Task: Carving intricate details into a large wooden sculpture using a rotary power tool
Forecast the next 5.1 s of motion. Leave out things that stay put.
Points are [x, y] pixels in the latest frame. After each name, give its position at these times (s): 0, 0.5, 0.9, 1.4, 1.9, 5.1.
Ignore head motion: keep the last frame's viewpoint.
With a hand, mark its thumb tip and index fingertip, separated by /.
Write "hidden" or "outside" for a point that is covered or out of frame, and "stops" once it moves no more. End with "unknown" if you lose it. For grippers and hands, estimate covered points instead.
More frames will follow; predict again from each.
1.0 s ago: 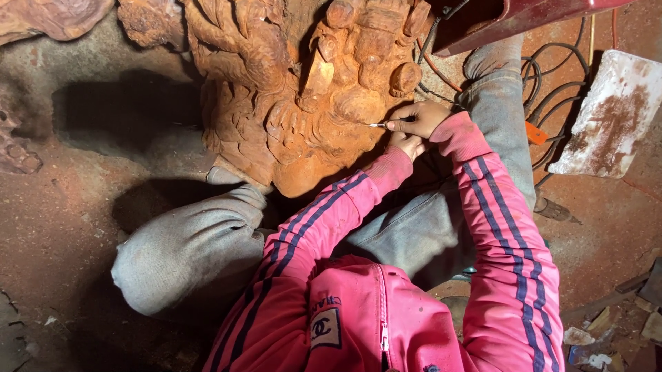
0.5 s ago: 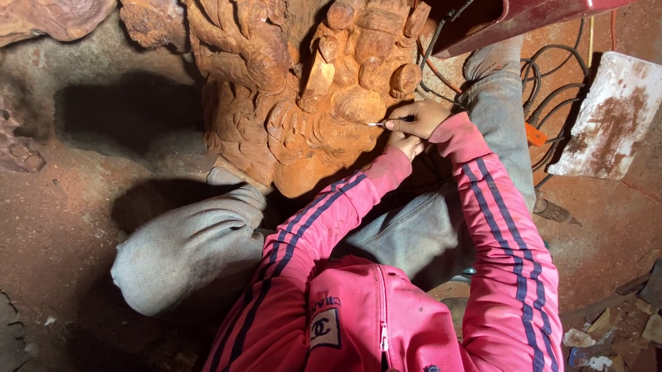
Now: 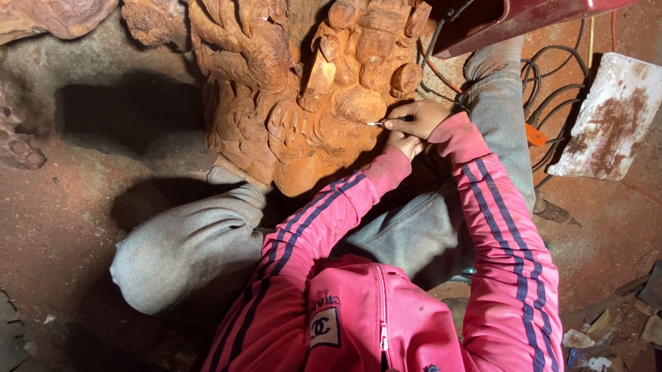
black rotary carving tool: [404, 126] [404, 129] [403, 130] [408, 149] [382, 172] hidden
left hand: [426, 131]/[416, 118] [425, 132]/[415, 118] [425, 136]/[419, 125] [420, 162]/[416, 180] [396, 183]/[382, 183] [194, 18]/outside
right hand: [386, 128]/[388, 128] [385, 129]/[387, 129] [389, 129]/[390, 132] [414, 132]/[395, 140] [389, 164]/[376, 164] [382, 114]/[378, 96]

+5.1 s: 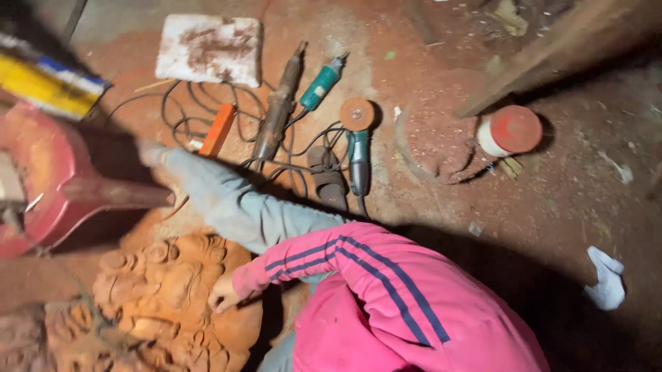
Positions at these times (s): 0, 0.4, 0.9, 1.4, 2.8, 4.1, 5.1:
black rotary carving tool: hidden [205, 298] [238, 290] stops
left hand: [146, 363]/[130, 350] [218, 312]/[204, 308] [243, 299]/[230, 300] [232, 298]/[223, 299] stops
right hand: [239, 251]/[227, 252] [242, 312]/[231, 307] [239, 276]/[238, 283] [235, 273]/[237, 282] [238, 278]/[242, 286] [237, 276]/[242, 282] [242, 274]/[244, 281]

